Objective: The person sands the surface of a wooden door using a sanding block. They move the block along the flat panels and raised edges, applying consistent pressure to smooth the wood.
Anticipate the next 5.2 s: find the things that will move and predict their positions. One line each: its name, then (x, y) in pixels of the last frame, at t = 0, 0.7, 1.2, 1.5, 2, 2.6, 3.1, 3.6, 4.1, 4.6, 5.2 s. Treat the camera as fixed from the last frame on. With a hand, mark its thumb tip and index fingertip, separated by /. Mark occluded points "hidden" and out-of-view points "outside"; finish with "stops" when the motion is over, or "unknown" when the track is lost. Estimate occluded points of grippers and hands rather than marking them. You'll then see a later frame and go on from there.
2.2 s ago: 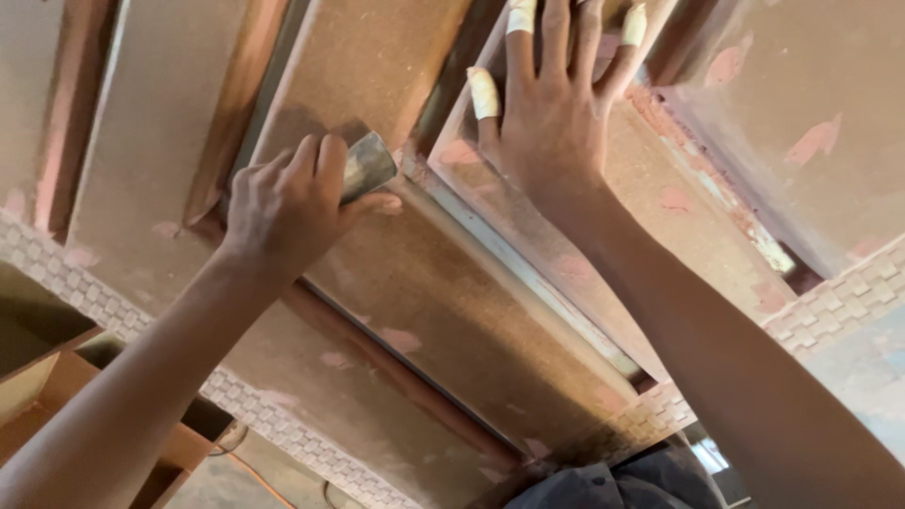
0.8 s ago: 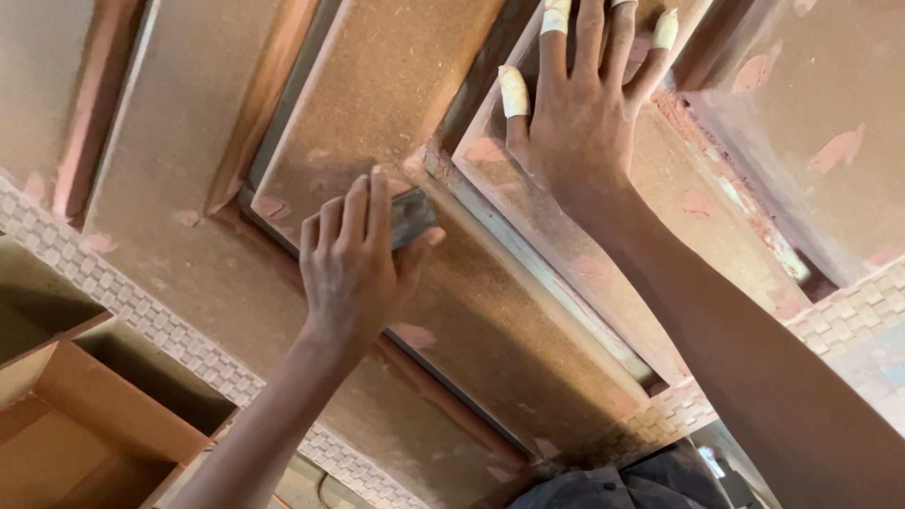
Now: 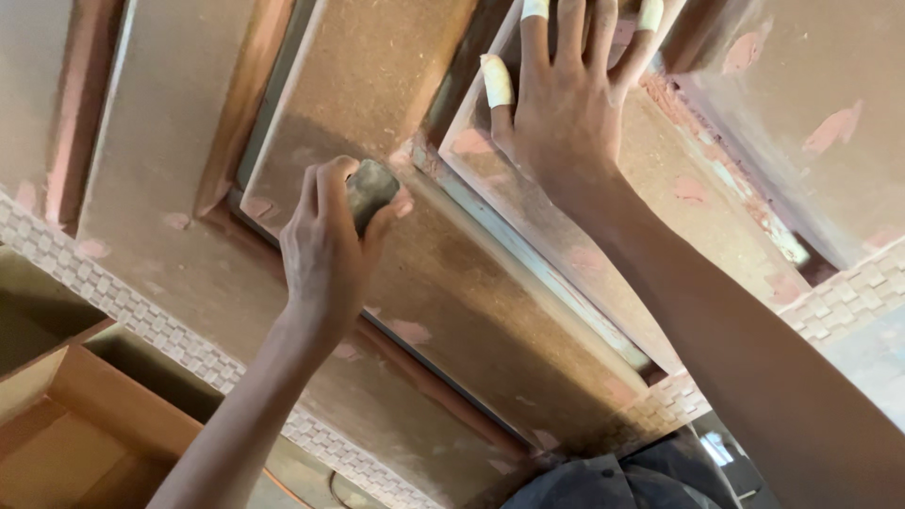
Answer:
left hand: (405, 207)/(359, 170) (380, 183)/(387, 162) (423, 182)/(417, 179) (433, 171)/(433, 171) (418, 171)/(414, 176) (386, 159)/(370, 167) (424, 179)/(421, 182) (432, 163)/(423, 158) (427, 174)/(421, 178) (429, 163)/(424, 170) (447, 162)/(444, 166)
right hand: (501, 97)/(547, 31) (488, 63)/(537, 23) (484, 67)/outside (490, 67)/(538, 3) (487, 71)/(528, 7) (485, 73)/(533, 20) (482, 69)/(527, 25) (483, 58)/(529, 4) (486, 76)/(527, 25) (485, 68)/(533, 8) (484, 66)/(531, 12)

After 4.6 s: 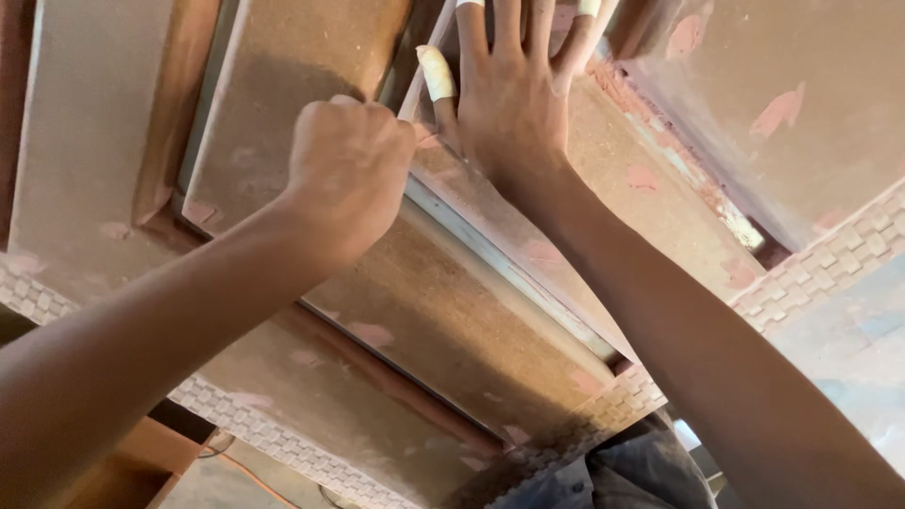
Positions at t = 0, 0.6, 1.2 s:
left hand: (382, 161)/(378, 168) (398, 160)/(397, 164) (340, 166)/(307, 167)

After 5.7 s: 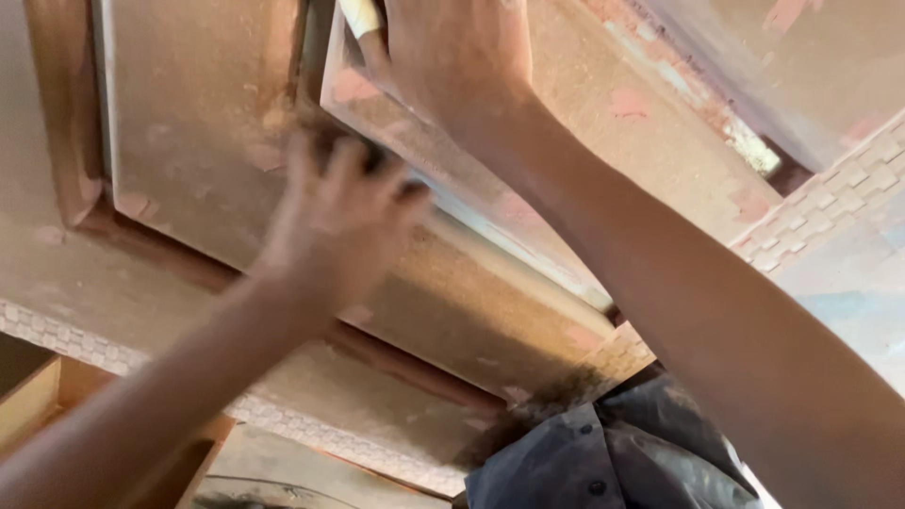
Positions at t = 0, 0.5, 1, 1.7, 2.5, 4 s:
dark grey folded sandpaper block: (379, 167) (420, 192) (423, 228) (428, 291) (247, 84) (274, 66)
left hand: (396, 288)/(434, 198) (437, 289)/(471, 221) (617, 407)/(635, 373) (393, 287)/(396, 268) (222, 146)/(195, 140) (245, 156)/(220, 145)

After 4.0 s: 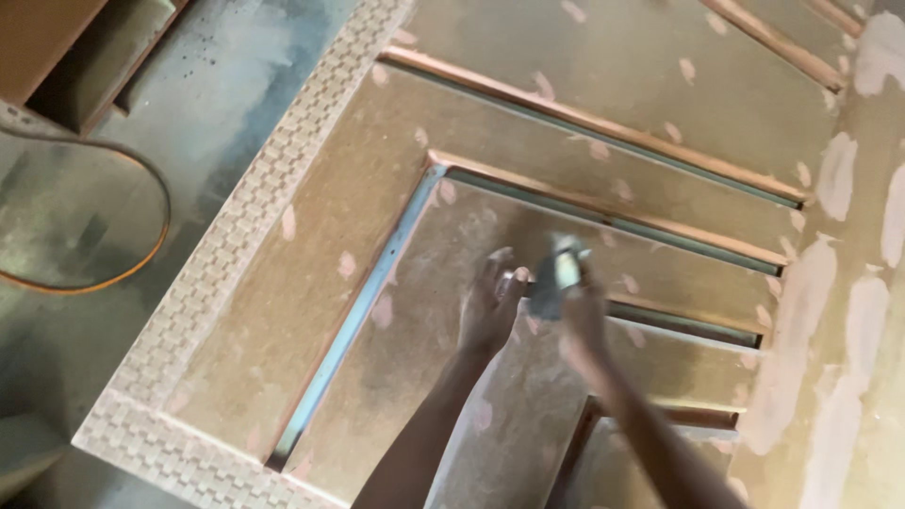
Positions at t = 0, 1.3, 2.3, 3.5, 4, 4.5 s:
dark grey folded sandpaper block: (547, 286) (561, 287) (565, 291) (748, 326) (740, 320) (560, 275)
left hand: (519, 276)/(503, 252) (490, 253)/(499, 213) (551, 240)/(582, 221) (690, 277)/(717, 268) (723, 285)/(762, 274) (725, 289)/(758, 276)
right hand: (563, 263)/(555, 257) (558, 274)/(577, 282) (566, 276)/(592, 285) (738, 323)/(756, 329) (740, 318)/(758, 324) (551, 269)/(578, 281)

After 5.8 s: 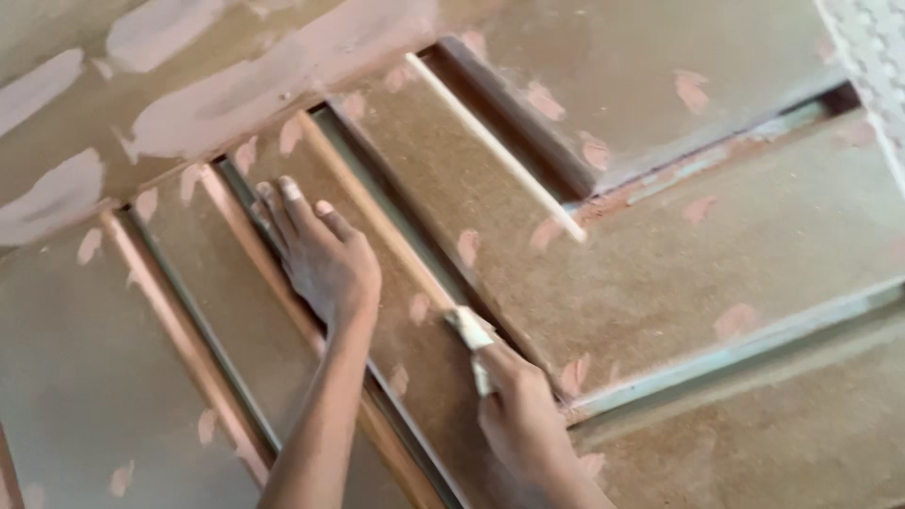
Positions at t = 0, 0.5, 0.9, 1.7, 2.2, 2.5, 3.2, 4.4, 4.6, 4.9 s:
dark grey folded sandpaper block: (461, 328) (290, 121) (303, 113) (513, 371) (510, 372) (479, 336) (403, 290) (402, 283) (408, 281) (418, 280)
left hand: (314, 197)/(274, 172) (317, 202)/(272, 176) (325, 203)/(278, 177) (318, 198)/(280, 175) (315, 194)/(277, 173) (314, 194)/(276, 172) (310, 191)/(277, 166) (303, 276)/(278, 231) (317, 288)/(277, 234) (305, 278)/(277, 231)
right hand: (482, 372)/(451, 316) (313, 165)/(300, 145) (338, 154)/(318, 128) (543, 441)/(528, 403) (532, 430)/(530, 405) (512, 411)/(502, 359) (409, 372)/(420, 309) (364, 324)/(406, 261) (316, 245)/(349, 192) (382, 316)/(427, 262)

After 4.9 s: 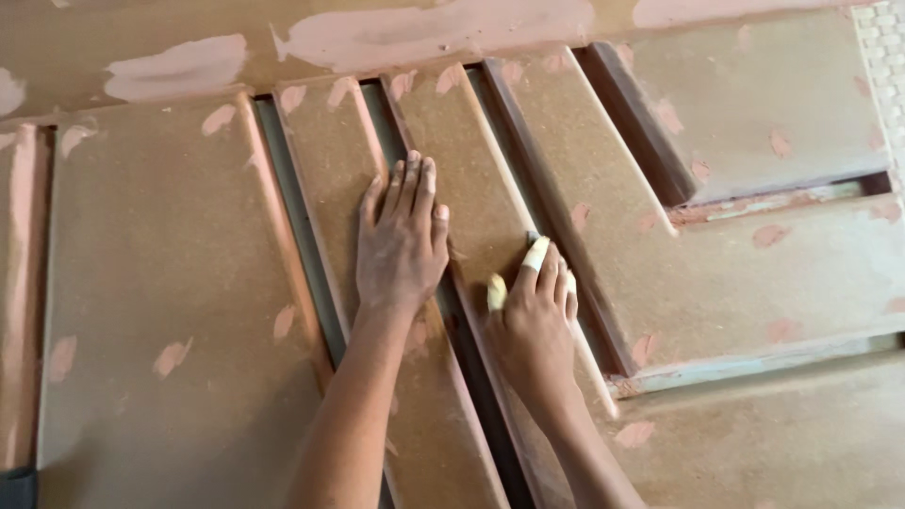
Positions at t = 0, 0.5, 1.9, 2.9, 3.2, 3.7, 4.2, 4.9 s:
dark grey folded sandpaper block: (532, 239) (489, 150) (452, 46) (473, 62) (484, 73) (478, 87) (560, 280) (689, 447)
right hand: (492, 262)/(540, 228) (448, 172)/(490, 133) (454, 71)/(441, 40) (484, 66)/(473, 57) (505, 67)/(489, 56) (485, 114)/(479, 89) (595, 329)/(573, 294) (703, 418)/(661, 380)

